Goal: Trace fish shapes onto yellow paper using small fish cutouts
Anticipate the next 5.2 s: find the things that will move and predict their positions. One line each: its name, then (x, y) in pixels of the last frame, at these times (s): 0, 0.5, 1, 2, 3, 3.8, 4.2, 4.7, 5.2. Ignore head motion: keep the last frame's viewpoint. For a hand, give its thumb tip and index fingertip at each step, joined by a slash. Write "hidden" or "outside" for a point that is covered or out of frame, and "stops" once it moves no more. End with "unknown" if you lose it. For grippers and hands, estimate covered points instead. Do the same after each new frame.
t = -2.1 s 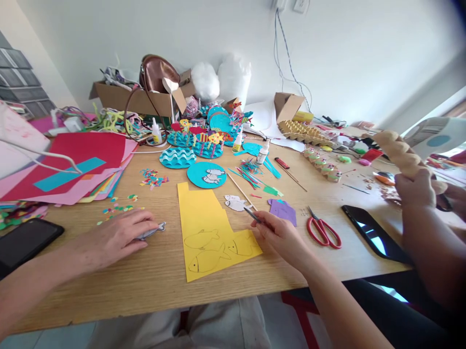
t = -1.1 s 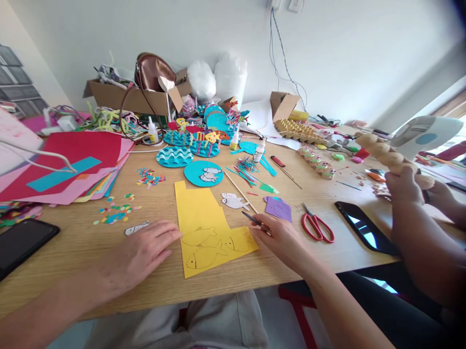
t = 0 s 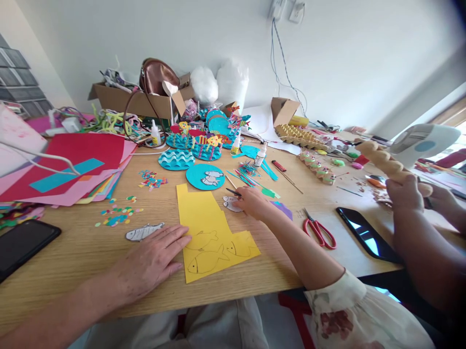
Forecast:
pen with black tip: (233, 192) (233, 190) (233, 190) (234, 194) (218, 167) (229, 154) (213, 201) (206, 205) (205, 204)
gray-blue paper fish cutout: (213, 174) (213, 174) (213, 174) (213, 174) (213, 174) (218, 168) (201, 222) (199, 223) (197, 223)
left hand: (179, 259)/(191, 240) (179, 259)/(191, 242) (174, 249)/(186, 231) (141, 235)/(154, 228) (160, 228)/(174, 222) (176, 236)/(187, 228) (168, 224)/(186, 228) (175, 230)/(195, 230) (175, 224)/(191, 228)
right hand: (234, 202)/(236, 200) (235, 202)/(236, 199) (235, 202)/(235, 200) (238, 202)/(239, 203) (222, 176)/(221, 174) (229, 169)/(228, 167) (213, 217)/(212, 217) (211, 218)/(208, 219) (211, 218)/(207, 220)

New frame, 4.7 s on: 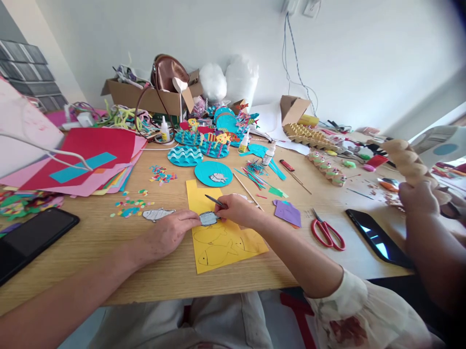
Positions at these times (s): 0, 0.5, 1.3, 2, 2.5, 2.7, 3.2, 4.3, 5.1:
pen with black tip: (215, 201) (214, 200) (242, 183) (244, 191) (248, 187) (244, 188) (244, 184) (253, 175) (241, 198)
wide white paper fish cutout: (242, 202) (242, 202) (242, 202) (241, 201) (243, 200) (244, 201) (244, 200) (253, 193) (235, 217)
right hand: (220, 214)/(216, 215) (220, 213)/(216, 215) (246, 196)/(244, 198) (246, 205)/(247, 201) (250, 200)/(251, 198) (248, 199)/(249, 197) (247, 199)/(248, 195) (254, 186)/(254, 192) (236, 216)/(234, 208)

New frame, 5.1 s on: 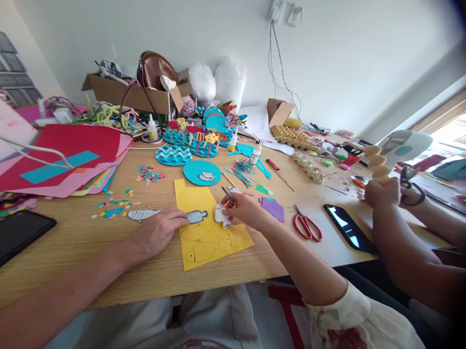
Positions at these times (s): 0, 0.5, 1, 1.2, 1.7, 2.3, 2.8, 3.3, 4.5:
pen with black tip: (229, 196) (224, 200) (221, 202) (225, 200) (237, 167) (208, 164) (224, 162) (227, 196) (221, 201)
wide white paper fish cutout: (222, 214) (220, 218) (219, 219) (219, 220) (235, 188) stops
small finned paper fish cutout: (207, 175) (207, 175) (207, 175) (207, 175) (207, 175) (208, 176) (215, 177) (219, 215) (219, 221)
right hand: (224, 213)/(222, 206) (223, 217)/(220, 211) (222, 217)/(221, 213) (222, 216)/(220, 210) (237, 181)/(234, 180) (207, 178)/(210, 174) (218, 176)/(218, 177) (221, 215)/(224, 211) (223, 218)/(222, 216)

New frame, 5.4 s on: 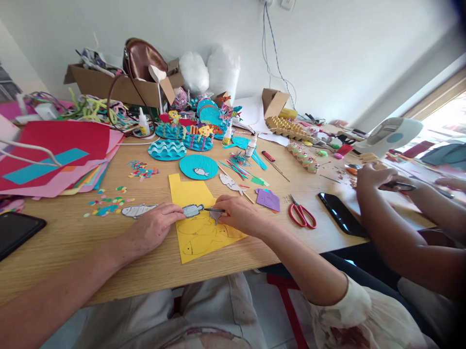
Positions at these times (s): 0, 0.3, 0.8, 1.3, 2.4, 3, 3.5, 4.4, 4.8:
pen with black tip: (214, 209) (224, 200) (213, 204) (223, 162) (209, 156) (225, 201) (223, 216) (228, 185) (223, 198)
small finned paper fish cutout: (216, 215) (215, 213) (214, 214) (222, 180) hidden (218, 172) stops
small oval paper fish cutout: (200, 172) (200, 172) (200, 172) (200, 172) (206, 170) (217, 207) (216, 211) (218, 198) (215, 208)
right hand: (220, 218)/(213, 217) (226, 213)/(218, 207) (218, 220)/(213, 211) (223, 176)/(220, 174) (208, 170)/(205, 167) (222, 204)/(216, 207) (227, 212)/(216, 213) (225, 199)/(219, 195) (220, 213)/(215, 207)

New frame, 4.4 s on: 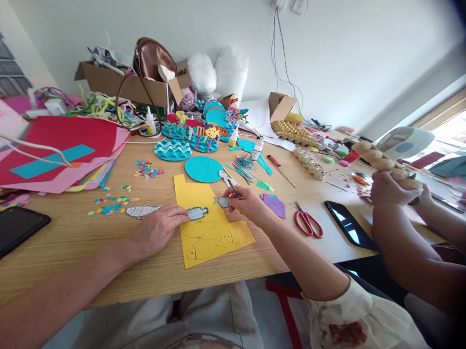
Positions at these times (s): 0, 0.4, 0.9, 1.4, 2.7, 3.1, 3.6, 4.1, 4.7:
pen with black tip: (234, 189) (229, 201) (225, 207) (234, 201) (221, 207) (220, 206) (220, 206) (220, 206) (228, 205)
small oval paper fish cutout: (224, 202) (219, 211) (219, 215) stops
left hand: (175, 218)/(190, 222) (175, 219)/(191, 222) (174, 219)/(191, 222) (174, 219)/(190, 222) (175, 218)/(191, 222) (179, 213)/(194, 219) (187, 209)/(196, 219) (188, 211)/(198, 218) (187, 215)/(200, 219)
right hand: (230, 203)/(224, 198) (224, 217)/(219, 211) (225, 223)/(221, 218) (234, 215)/(229, 213) (226, 220)/(220, 216) (226, 220)/(223, 218) (225, 219)/(223, 219) (227, 220)/(222, 217) (228, 219)/(221, 212)

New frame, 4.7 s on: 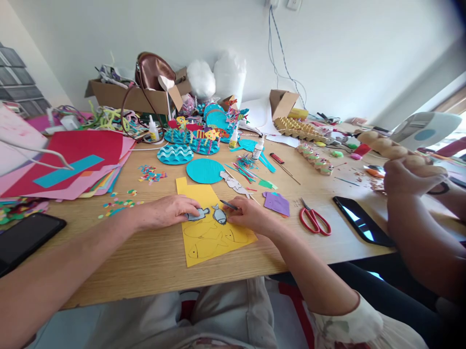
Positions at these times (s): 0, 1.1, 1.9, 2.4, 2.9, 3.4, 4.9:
pen with black tip: (229, 205) (230, 203) (254, 207) (224, 211) (212, 217) stops
left hand: (189, 216)/(202, 220) (192, 217)/(201, 220) (192, 215)/(202, 221) (192, 215)/(200, 221) (188, 213)/(187, 219) stops
right hand: (229, 219)/(223, 212) (227, 215)/(221, 209) (235, 201)/(227, 192) (206, 216)/(202, 218) (194, 219)/(192, 220) stops

